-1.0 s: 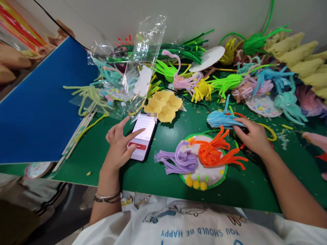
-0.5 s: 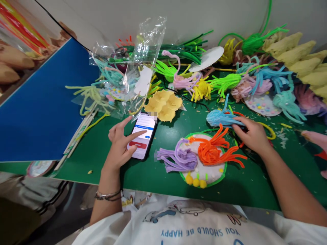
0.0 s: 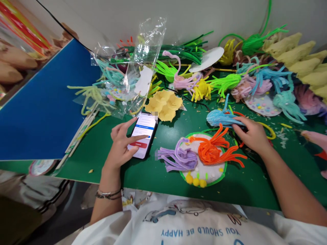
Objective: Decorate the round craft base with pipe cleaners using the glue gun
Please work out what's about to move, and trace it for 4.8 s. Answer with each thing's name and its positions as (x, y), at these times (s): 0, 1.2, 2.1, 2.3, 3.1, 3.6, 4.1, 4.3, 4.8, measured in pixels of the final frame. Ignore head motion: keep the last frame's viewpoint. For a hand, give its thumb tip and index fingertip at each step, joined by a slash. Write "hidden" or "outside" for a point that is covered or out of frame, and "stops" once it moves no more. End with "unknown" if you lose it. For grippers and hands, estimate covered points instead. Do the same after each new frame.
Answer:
round decorated craft base: (202, 159) (202, 159) (202, 159) (202, 159) (202, 159) (205, 161) (206, 162) (210, 189) (210, 189)
left hand: (138, 145)/(147, 137) (119, 133)/(122, 124) (117, 129)/(121, 124) (117, 129)/(121, 124) (187, 189)/(183, 168) (205, 177)/(215, 172) (195, 168)/(197, 161) (183, 172)/(187, 174) (238, 174)/(231, 141)
right hand: (233, 125)/(229, 121) (231, 123)/(227, 118) (231, 123)/(226, 116) (230, 123)/(226, 116) (229, 123)/(223, 117) (230, 122)/(222, 115) (234, 101)/(222, 104) (232, 102)/(222, 96) unknown

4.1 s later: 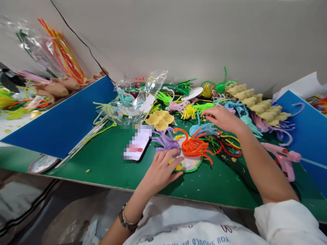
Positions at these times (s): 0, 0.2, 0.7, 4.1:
left hand: (180, 167)/(182, 161) (169, 164)/(172, 167) (188, 134)/(188, 123) (238, 167)/(220, 154)
right hand: (206, 117)/(200, 119) (202, 116)/(196, 113) (211, 126)/(194, 101) unknown

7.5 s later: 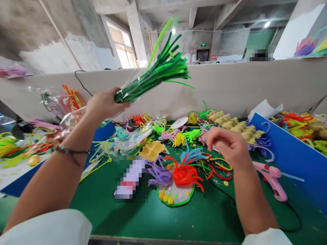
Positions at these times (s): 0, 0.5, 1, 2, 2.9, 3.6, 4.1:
bundle of green pipe cleaners: (151, 77) (194, 139) (198, 147) (177, 154) (167, 146) (180, 141) (207, 154)
long clear plastic bag: (105, 105) (135, 167) (141, 167) (126, 171) (119, 169) (124, 162) (139, 182)
green pom-poms: hidden (118, 178) (124, 179) hidden (103, 181) (112, 188) (120, 193)
left hand: (131, 103)/(123, 94) (154, 162)/(158, 149) (156, 167)/(163, 154) (143, 164)/(149, 151) (143, 158)/(141, 148) (146, 162)/(141, 146) (160, 175)/(167, 164)

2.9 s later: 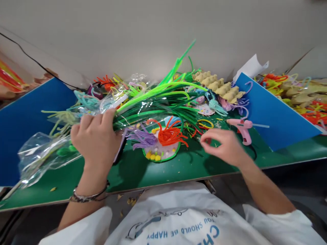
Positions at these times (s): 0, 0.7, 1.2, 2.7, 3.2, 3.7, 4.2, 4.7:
bundle of green pipe cleaners: (146, 105) (163, 97) (197, 110) (259, 98) (259, 61) (172, 82) (167, 93) (171, 92)
long clear plastic bag: (87, 136) (91, 127) (116, 145) (96, 139) (62, 132) (54, 135) (68, 140) (81, 135)
green pom-poms: (65, 150) (80, 154) (92, 158) (74, 156) hidden hidden hidden hidden
left hand: (118, 123)/(113, 111) (122, 125)/(111, 108) (141, 137)/(149, 125) (134, 126)/(120, 110) (93, 126)/(57, 107) (80, 134)/(44, 123) (89, 137)/(65, 122) (106, 133)/(88, 116)
right hand: (204, 142)/(203, 144) (178, 163)/(173, 130) (211, 105)/(180, 94) (296, 89)/(275, 101) (278, 33)/(278, 27) (152, 89)/(153, 85) (154, 105)/(153, 99) (157, 97)/(152, 86)

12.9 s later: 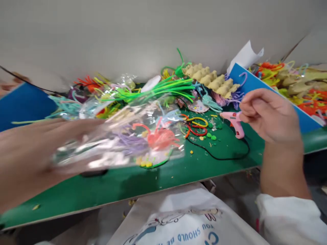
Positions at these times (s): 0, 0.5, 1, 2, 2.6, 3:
bundle of green pipe cleaners: (156, 91) (156, 91) (156, 91) (154, 92) (155, 84) (160, 51)
long clear plastic bag: hidden (97, 129) (101, 123) (16, 119) outside (1, 121)
right hand: (248, 97)/(243, 102) (181, 84)/(173, 100) (143, 80)/(137, 91) (153, 104)/(142, 90) (145, 91)/(146, 86) (152, 56)/(149, 48)

